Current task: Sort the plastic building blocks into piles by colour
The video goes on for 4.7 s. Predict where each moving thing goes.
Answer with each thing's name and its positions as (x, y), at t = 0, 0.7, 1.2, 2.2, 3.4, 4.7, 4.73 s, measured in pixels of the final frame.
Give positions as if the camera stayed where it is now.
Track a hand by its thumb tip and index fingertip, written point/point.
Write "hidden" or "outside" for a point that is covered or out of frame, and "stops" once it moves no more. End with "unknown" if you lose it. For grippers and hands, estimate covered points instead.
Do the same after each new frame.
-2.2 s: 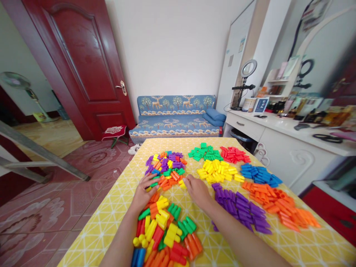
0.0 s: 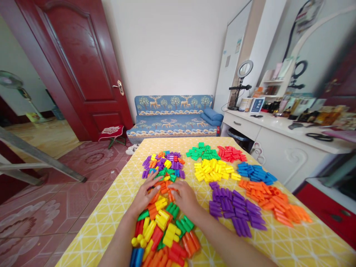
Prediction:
orange building block: (174, 188) (272, 191) (277, 195) hidden hidden hidden hidden
yellow building block: (161, 203) (161, 203) (161, 203) (161, 203) (161, 203) (169, 201) (170, 200)
left hand: (161, 187)/(163, 177) (153, 181)/(155, 173) (153, 181)/(155, 174) (143, 178)/(150, 176) (140, 188)/(142, 183) (161, 197)/(159, 183) (163, 198)/(161, 185)
right hand: (174, 191)/(167, 188) (265, 190)/(262, 187) (270, 192)/(263, 187) (207, 218)/(203, 199) (194, 226)/(190, 210) (171, 203)/(165, 196) (172, 203)/(166, 196)

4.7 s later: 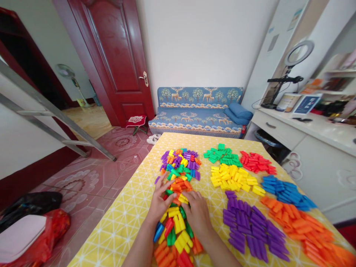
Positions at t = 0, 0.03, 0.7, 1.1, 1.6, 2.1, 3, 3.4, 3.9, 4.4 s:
yellow building block: (183, 199) (184, 198) (194, 200) (240, 177) (241, 178) hidden hidden hidden hidden hidden
green building block: (187, 209) (187, 209) (187, 209) (187, 209) (187, 209) (187, 209) (225, 154) (224, 151) hidden hidden
left hand: (176, 194)/(175, 180) (177, 195)/(177, 183) (178, 197)/(178, 199) (177, 196)/(178, 190) (175, 193)/(178, 188) (174, 193)/(179, 189) (175, 192)/(179, 189) (175, 193)/(179, 189) (175, 193)/(179, 190) (165, 187)/(172, 183)
right hand: (185, 201)/(179, 193) (185, 201)/(180, 193) (197, 198)/(193, 199) (241, 177)/(242, 175) (239, 180)/(238, 175) (191, 217)/(182, 205) (221, 159)/(222, 154) (223, 153)/(225, 149) (212, 164)/(209, 160) (177, 255)/(172, 231)

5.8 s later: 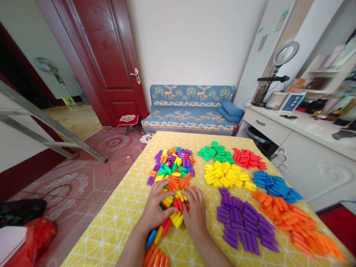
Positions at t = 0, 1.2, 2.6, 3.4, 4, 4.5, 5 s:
yellow building block: (181, 196) (196, 187) hidden hidden hidden hidden hidden
orange building block: hidden (192, 198) (192, 201) (285, 209) hidden hidden hidden
left hand: (177, 209)/(177, 194) (164, 190)/(167, 181) (165, 189)/(169, 185) (164, 189)/(168, 185) (164, 189)/(168, 185) (165, 190)/(169, 186) (179, 214)/(182, 201)
right hand: (186, 203)/(181, 194) (203, 188)/(202, 185) (196, 206)/(187, 198) (279, 206)/(279, 200) (212, 217)/(202, 209) (189, 220)/(180, 209) (190, 208)/(187, 204)

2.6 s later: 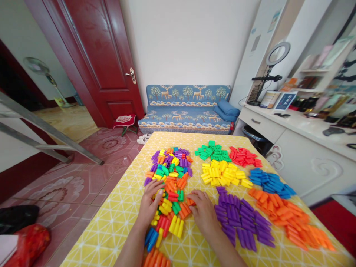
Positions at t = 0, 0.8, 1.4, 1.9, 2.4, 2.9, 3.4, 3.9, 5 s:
orange building block: (190, 201) (280, 205) hidden hidden hidden hidden hidden hidden hidden
orange building block: (184, 210) (184, 210) (184, 210) (183, 212) (183, 210) (180, 214) (209, 202) (297, 211) hidden
left hand: (162, 190)/(166, 185) (162, 190)/(166, 185) (161, 190)/(166, 186) (162, 191)/(167, 186) (177, 215)/(180, 201) (176, 209)/(181, 210) (169, 202)/(174, 197) (166, 198)/(171, 195) (149, 186)/(155, 184)
right hand: (195, 206)/(186, 198) (275, 203)/(274, 197) (210, 216)/(200, 208) (187, 220)/(179, 209) (188, 208)/(185, 204) (181, 218)/(181, 214) (212, 208)/(212, 199) (287, 207)/(288, 202) (180, 209)/(177, 193)

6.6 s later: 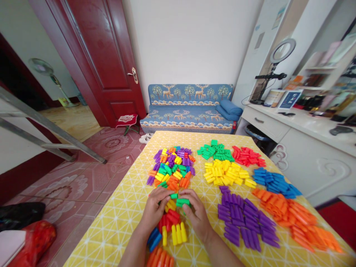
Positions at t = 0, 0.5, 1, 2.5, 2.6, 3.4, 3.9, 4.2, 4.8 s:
green building block: (183, 202) (183, 197) (212, 147) (209, 148) hidden hidden hidden hidden hidden
orange building block: hidden hidden (184, 183) (184, 183) (184, 183) (183, 188) (189, 191) (250, 182) (284, 200)
orange building block: hidden hidden (173, 186) (173, 186) (173, 186) (175, 188) (182, 194) stops
left hand: (171, 196)/(176, 192) (172, 197)/(175, 194) (172, 196)/(176, 196) (172, 197)/(177, 195) (172, 197)/(177, 195) (176, 202)/(178, 195) (175, 200)/(179, 195) stops
right hand: (184, 206)/(178, 200) (184, 201)/(180, 194) (210, 146)/(210, 144) (207, 149)/(206, 147) (200, 156)/(199, 153) (186, 196)/(181, 187) (190, 196)/(188, 184) (249, 187)/(250, 178) (276, 199)/(279, 193)

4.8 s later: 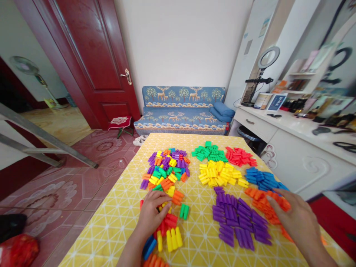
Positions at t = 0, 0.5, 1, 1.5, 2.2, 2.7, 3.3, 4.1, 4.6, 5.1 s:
green building block: (184, 211) (184, 211) (178, 220) (177, 219) (177, 219) (177, 219) (177, 219) (178, 217) stops
orange building block: (177, 197) (176, 199) (174, 200) (170, 202) (246, 203) (290, 204) hidden hidden hidden hidden
left hand: (170, 203)/(173, 200) (170, 203)/(172, 195) (172, 206)/(172, 194) (171, 205)/(173, 202) (170, 204)/(173, 201) (169, 204)/(173, 201) (168, 200)/(172, 201) (152, 187)/(152, 177) (169, 176)/(166, 164) (169, 183)/(172, 171)
right hand: (267, 197)/(270, 191) (180, 208)/(177, 190) (181, 199)/(176, 204) (178, 203)/(175, 200) unknown

